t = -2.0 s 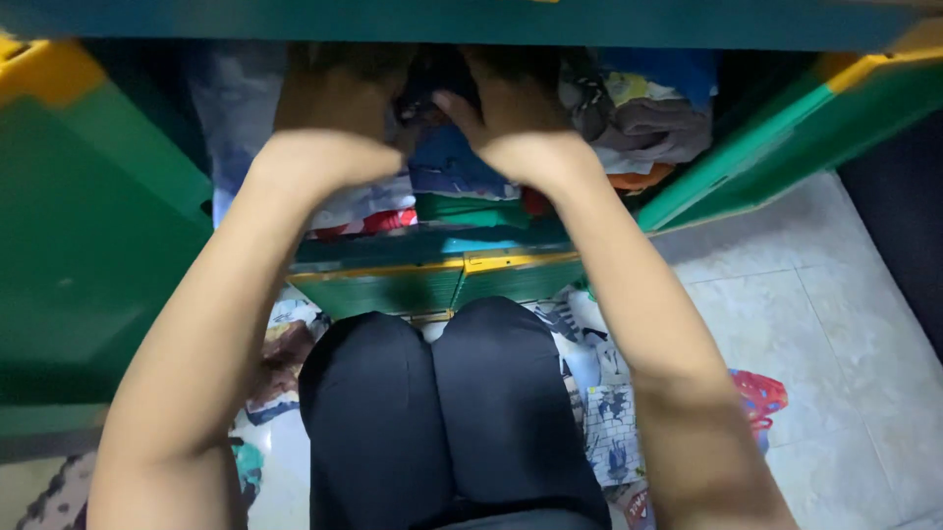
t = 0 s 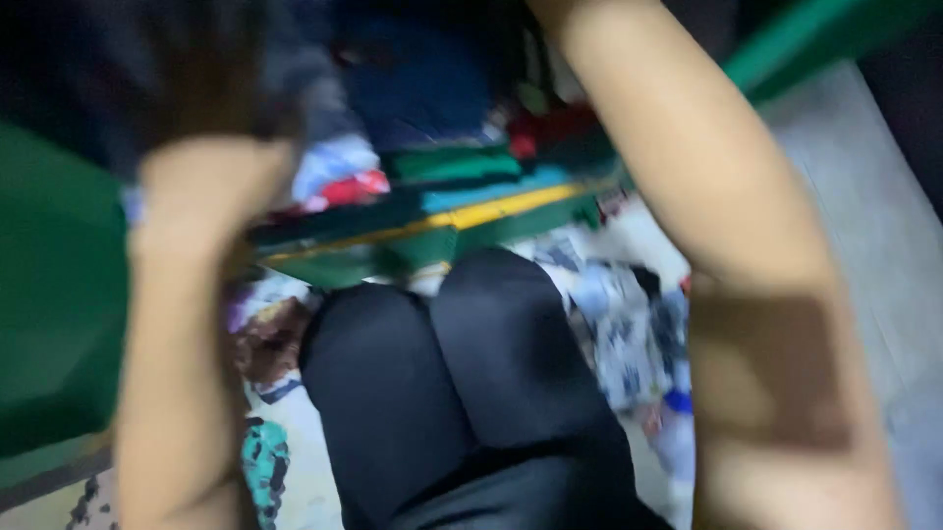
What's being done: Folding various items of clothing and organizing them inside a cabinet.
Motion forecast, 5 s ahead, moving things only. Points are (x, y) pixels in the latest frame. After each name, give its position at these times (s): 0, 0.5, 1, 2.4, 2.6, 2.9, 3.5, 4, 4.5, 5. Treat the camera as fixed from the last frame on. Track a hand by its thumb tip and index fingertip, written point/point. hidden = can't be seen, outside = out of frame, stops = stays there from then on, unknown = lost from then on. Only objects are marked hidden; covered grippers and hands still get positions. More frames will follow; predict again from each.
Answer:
white Batman-print pajama pants: (631, 358) (631, 358) (631, 358) (643, 330) (638, 330) (626, 325) (745, 409) outside outside outside
left hand: (289, 129)/(255, 91) (367, 235)/(355, 215) (615, 349)/(633, 298) (615, 340)/(608, 294) (614, 339)/(606, 293) (613, 338)/(606, 291) (617, 291)/(622, 275) (425, 422)/(448, 365) outside/(196, 482) outside/(111, 518)

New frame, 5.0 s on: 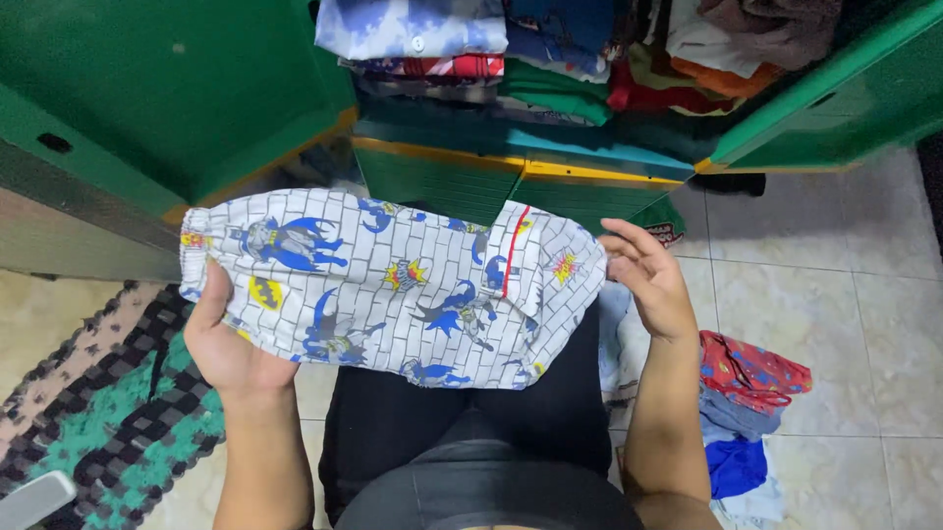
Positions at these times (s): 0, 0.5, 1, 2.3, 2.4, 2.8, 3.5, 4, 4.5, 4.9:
white Batman-print pajama pants: (405, 291) (399, 288) (417, 261) (438, 268) (448, 266) (399, 269) (384, 257) (369, 253) (401, 268) (418, 263)
left hand: (213, 264)/(240, 217) (200, 266)/(229, 213) (166, 274)/(195, 221) (217, 270)/(236, 226) (213, 271)/(232, 225) (212, 266)/(232, 217) (214, 236)/(235, 194) (195, 263)/(216, 206) (276, 290)/(295, 221) (303, 298)/(311, 220)
right hand: (609, 263)/(606, 225) (560, 271)/(559, 235) (671, 261)/(680, 228) (691, 278)/(674, 241) (715, 274)/(700, 231) (539, 301)/(558, 247) (471, 309)/(465, 303) (521, 284)/(517, 273) (538, 229)/(541, 211) (529, 207)/(530, 204)

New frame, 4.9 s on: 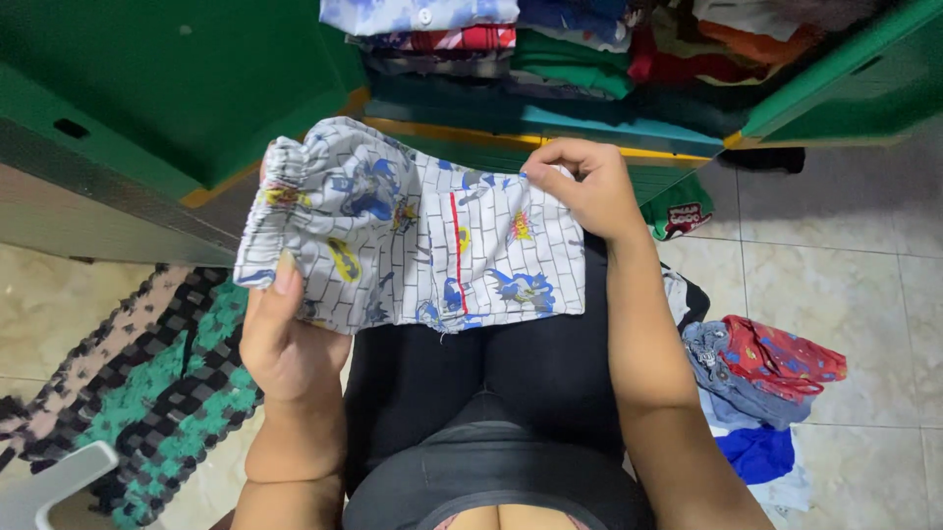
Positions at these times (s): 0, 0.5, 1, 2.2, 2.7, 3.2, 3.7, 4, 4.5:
white Batman-print pajama pants: (413, 236) (435, 230) (508, 238) (541, 231) (543, 224) (543, 227) (536, 220) (553, 222) (765, 308)
left hand: (288, 269)/(298, 191) (329, 248)/(317, 149) (541, 331)/(539, 223) (472, 265)/(489, 255) (467, 277)/(488, 272) (473, 298)/(485, 285) (456, 293)/(474, 272) (447, 287)/(459, 269) (541, 274)/(562, 231)
right hand: (532, 177)/(533, 174) (562, 180)/(560, 133) (633, 213)/(609, 207) (596, 271)/(606, 257) (532, 291)/(536, 280) (527, 301)/(531, 293) (497, 300)/(529, 228) (602, 254)/(606, 206) (786, 318)/(769, 291)

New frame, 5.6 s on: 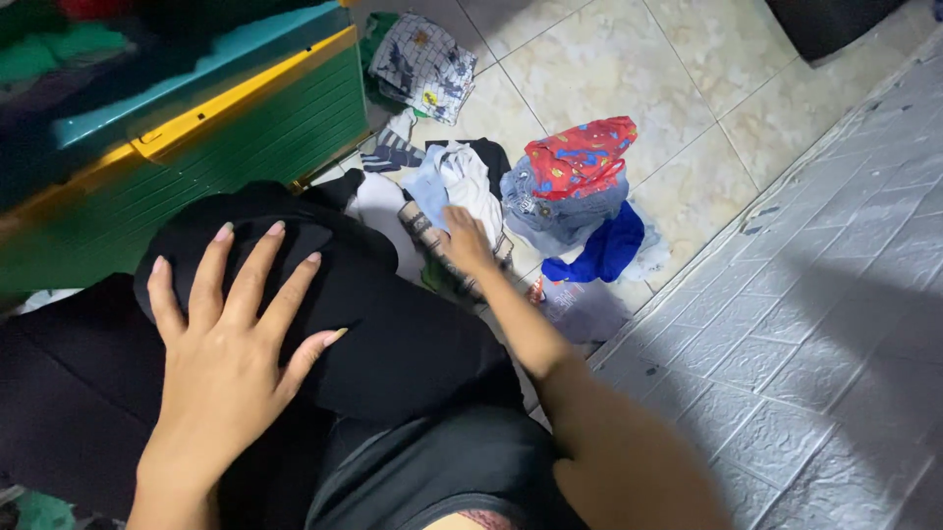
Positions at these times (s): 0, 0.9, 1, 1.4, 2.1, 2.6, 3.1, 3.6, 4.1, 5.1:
light blue denim shorts: (433, 184) (486, 211) (497, 206) outside outside outside outside outside (81, 472) outside
left hand: (330, 334)/(312, 259) (316, 361)/(294, 296) (290, 380)/(285, 307) (15, 348)/(194, 267) outside/(8, 353) outside outside outside (260, 505)/(175, 429) (212, 476)/(33, 515)
right hand: (438, 237)/(444, 206) (496, 185)/(513, 185) (502, 175)/(507, 171) (291, 427)/(277, 380) (251, 426)/(221, 403) (378, 383)/(330, 403) (319, 392)/(308, 359) (392, 315)/(405, 303) (400, 336)/(383, 277) (149, 525)/outside

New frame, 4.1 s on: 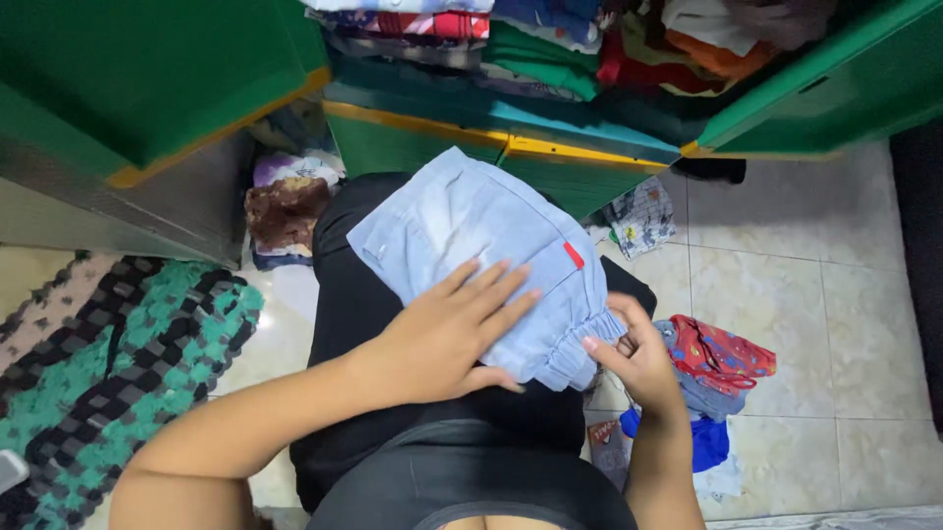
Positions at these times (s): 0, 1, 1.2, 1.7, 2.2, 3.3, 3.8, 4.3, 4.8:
light blue denim shorts: (486, 265) (448, 230) (452, 233) (547, 286) (639, 221) outside outside outside outside
left hand: (507, 368)/(531, 285) (452, 330)/(391, 264) (452, 324)/(402, 255) (465, 275)/(487, 196) (610, 178)/(620, 100) (741, 22)/outside (751, 18)/outside outside outside
right hand: (585, 346)/(599, 302) (468, 323)/(465, 213) (491, 306)/(457, 239) (586, 239)/(569, 193) (691, 197)/(680, 168) outside unknown

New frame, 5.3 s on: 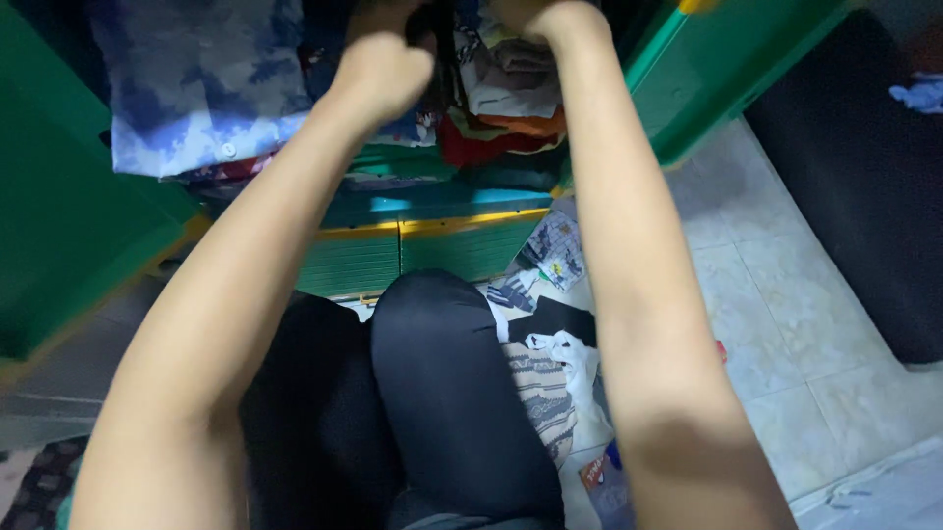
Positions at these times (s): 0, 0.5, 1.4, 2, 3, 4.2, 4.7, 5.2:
beige and gray striped shorts: (542, 400) (542, 400) (527, 376) (541, 283) (468, 293) (388, 383) (367, 391) (382, 388)
left hand: (406, 62)/(406, 41) (454, 231)/(480, 169) (543, 355)/(567, 318) (531, 313)/(534, 271) (373, 296)/(403, 263) (291, 424)/(305, 431) (257, 477)/(223, 446) (301, 481)/(232, 424)

